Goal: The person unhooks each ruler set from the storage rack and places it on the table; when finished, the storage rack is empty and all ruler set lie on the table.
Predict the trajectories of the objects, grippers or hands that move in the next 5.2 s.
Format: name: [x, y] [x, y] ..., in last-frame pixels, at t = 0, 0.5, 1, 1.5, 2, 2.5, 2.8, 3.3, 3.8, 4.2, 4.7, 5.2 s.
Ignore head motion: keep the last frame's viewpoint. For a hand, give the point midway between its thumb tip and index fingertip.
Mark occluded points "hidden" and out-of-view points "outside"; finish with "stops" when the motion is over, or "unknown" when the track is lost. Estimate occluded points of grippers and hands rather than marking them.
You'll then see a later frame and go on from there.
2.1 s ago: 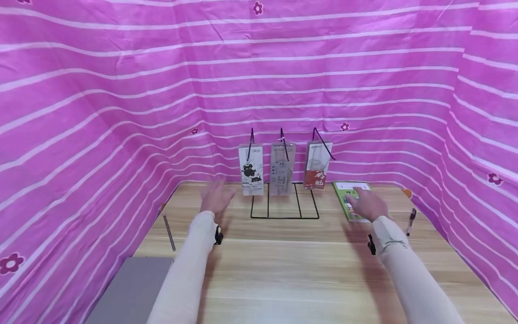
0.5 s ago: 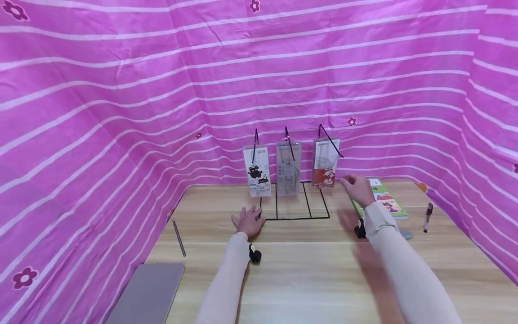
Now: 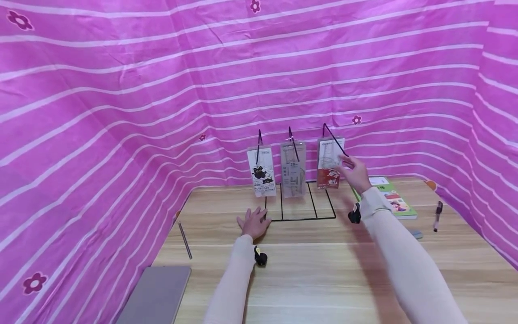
red and white ruler set: [330, 164] [328, 167] [333, 178] [342, 189] [348, 198] [350, 219] [358, 238] [364, 257] stops
right hand: [337, 161] [333, 162] [340, 168] [349, 178] [356, 185] [354, 199] [359, 219] [365, 240] [363, 241] [361, 226] [346, 170] [335, 157]

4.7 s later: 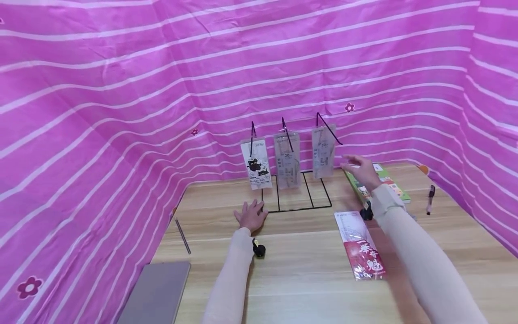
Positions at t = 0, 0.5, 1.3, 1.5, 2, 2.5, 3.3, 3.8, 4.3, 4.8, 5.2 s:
clear plastic ruler set: [324, 152] [321, 151] [320, 158] [322, 159] [329, 169] [335, 178] [340, 186] [337, 201] [329, 235] [330, 243] [329, 244]
right hand: [340, 160] [329, 147] [327, 149] [329, 151] [334, 157] [341, 164] [346, 170] [341, 183] [327, 214] [327, 226] [326, 228]

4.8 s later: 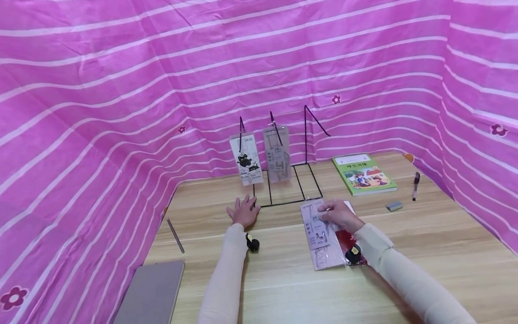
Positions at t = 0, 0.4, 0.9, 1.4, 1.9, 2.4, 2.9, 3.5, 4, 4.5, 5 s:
clear plastic ruler set: [278, 155] [278, 155] [278, 155] [278, 155] [277, 155] [278, 155] [278, 160] [284, 172] [288, 181] [292, 191] [293, 221]
right hand: [318, 217] [317, 220] [313, 202] [294, 164] [282, 150] [281, 150] [281, 153] [286, 160] [290, 167] [295, 175] [293, 203]

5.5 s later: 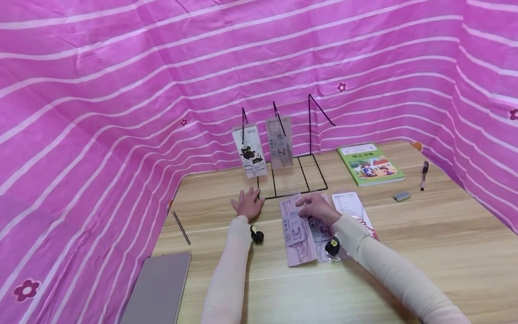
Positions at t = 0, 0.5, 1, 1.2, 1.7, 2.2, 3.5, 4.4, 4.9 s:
clear plastic ruler set: [280, 143] [280, 143] [280, 143] [280, 143] [274, 144] [273, 152] [287, 182] [280, 229] [267, 237]
right hand: [295, 212] [295, 214] [295, 165] [292, 150] [285, 139] [285, 142] [296, 167] [280, 209] [268, 221]

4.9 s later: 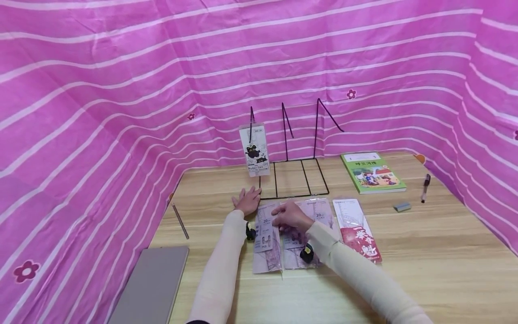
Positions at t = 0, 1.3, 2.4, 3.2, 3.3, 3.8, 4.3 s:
white ruler set with black cartoon: [255, 150] [255, 150] [256, 152] [258, 158] [258, 159] [255, 170] [254, 177]
left hand: [257, 192] [258, 193] [240, 149] [245, 149] [245, 151] [242, 157] [241, 164]
right hand: [269, 221] [325, 189] stops

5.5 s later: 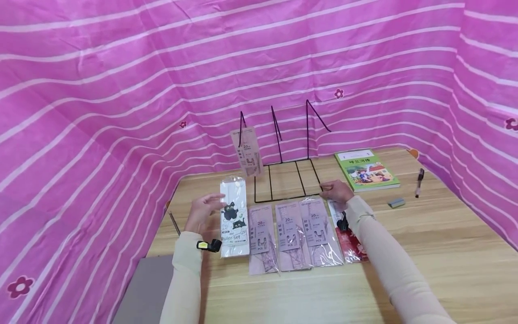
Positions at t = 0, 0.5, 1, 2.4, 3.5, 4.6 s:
white ruler set with black cartoon: [234, 218] [233, 240] [233, 242] stops
clear plastic ruler set: [248, 152] [248, 152] [248, 152] [247, 152] [246, 160] [233, 183]
left hand: [222, 201] [223, 223] [225, 228] [236, 151] [238, 153] [232, 171]

